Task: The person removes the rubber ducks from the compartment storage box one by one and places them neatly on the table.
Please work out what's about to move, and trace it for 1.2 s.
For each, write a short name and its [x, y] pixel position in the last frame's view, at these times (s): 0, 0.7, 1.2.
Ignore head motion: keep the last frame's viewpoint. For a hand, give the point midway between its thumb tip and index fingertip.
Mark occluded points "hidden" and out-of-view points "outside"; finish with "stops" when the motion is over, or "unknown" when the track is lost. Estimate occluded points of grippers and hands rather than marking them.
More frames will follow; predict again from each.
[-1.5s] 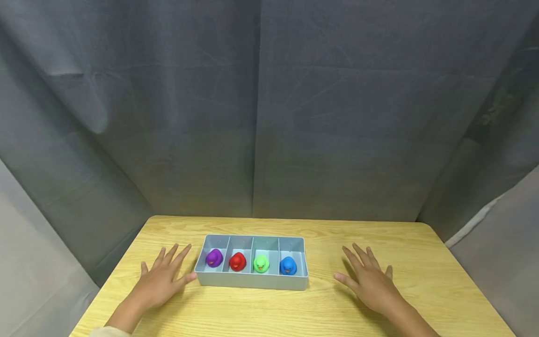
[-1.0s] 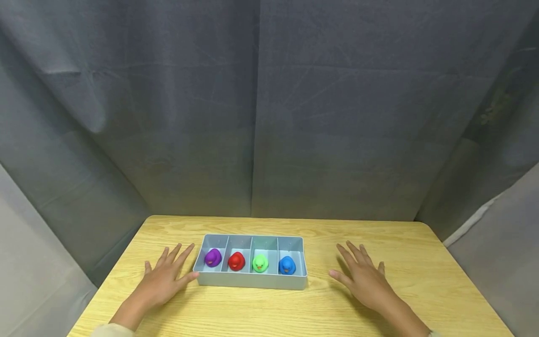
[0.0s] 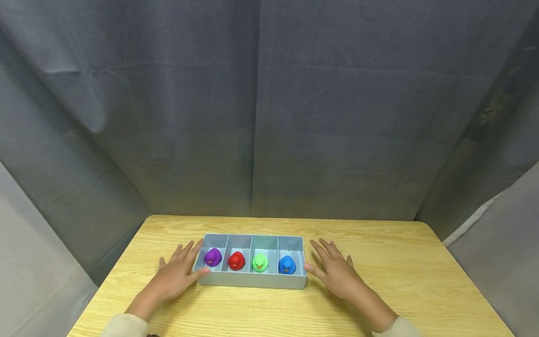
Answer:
right hand: [314, 249] [302, 249] [295, 255]

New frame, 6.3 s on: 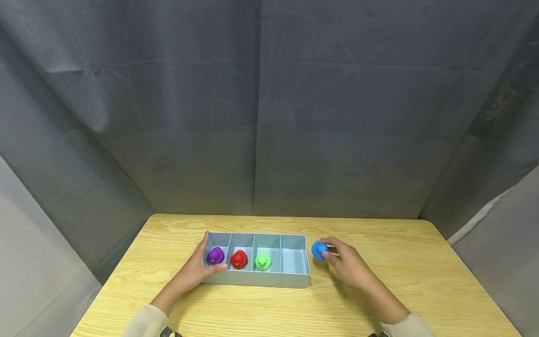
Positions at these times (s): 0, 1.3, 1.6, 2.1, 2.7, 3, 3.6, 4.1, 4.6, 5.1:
blue rubber duck: [320, 250] [324, 264] stops
right hand: [328, 246] [332, 260] [332, 259] [330, 252] [322, 243] [315, 240] [298, 240] [286, 244] [279, 248] [272, 253]

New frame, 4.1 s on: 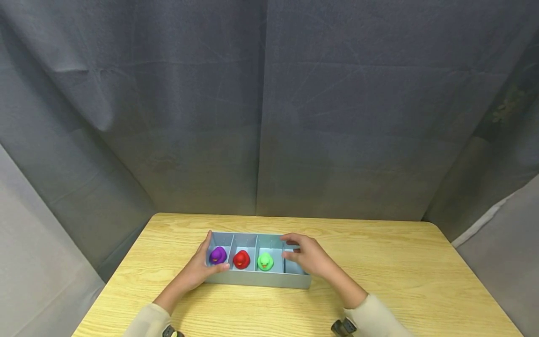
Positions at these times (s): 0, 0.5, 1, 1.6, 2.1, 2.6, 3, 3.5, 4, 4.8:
green rubber duck: [265, 261] [265, 261] [265, 261] [265, 262] [266, 263] [266, 262] [267, 262] [268, 260] [268, 257] [272, 249]
right hand: [288, 244] [281, 249] [274, 254] [271, 259] [272, 260] [272, 257] [272, 256] [274, 255] [274, 251] [279, 245]

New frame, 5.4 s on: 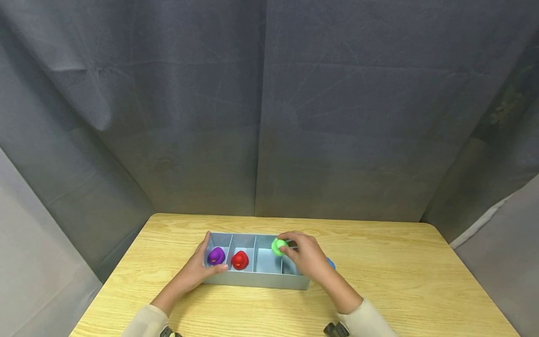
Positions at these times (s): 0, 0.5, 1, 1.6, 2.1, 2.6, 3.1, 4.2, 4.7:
green rubber duck: [280, 246] [289, 246] [299, 247] [315, 248] [327, 249] [339, 255] [343, 262] stops
right hand: [286, 242] [295, 241] [305, 242] [321, 241] [334, 244] [346, 249] [349, 257] [349, 260] [347, 254]

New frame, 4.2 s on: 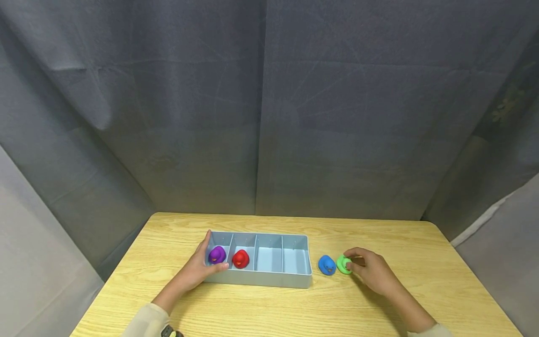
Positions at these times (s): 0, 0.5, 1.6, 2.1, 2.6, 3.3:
right hand: [350, 259] [348, 252] [327, 243] [313, 242] [305, 241] [281, 243]

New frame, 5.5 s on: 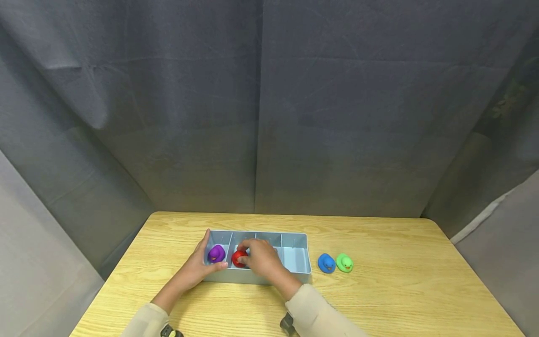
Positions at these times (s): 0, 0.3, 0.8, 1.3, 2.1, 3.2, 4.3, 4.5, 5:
red rubber duck: [240, 257] [240, 257] [241, 258] [241, 256] [240, 250] [251, 243] [272, 247] [276, 246] [286, 244]
right hand: [247, 252] [247, 253] [248, 251] [248, 250] [248, 246] [260, 237] [277, 242] [281, 241] [293, 239]

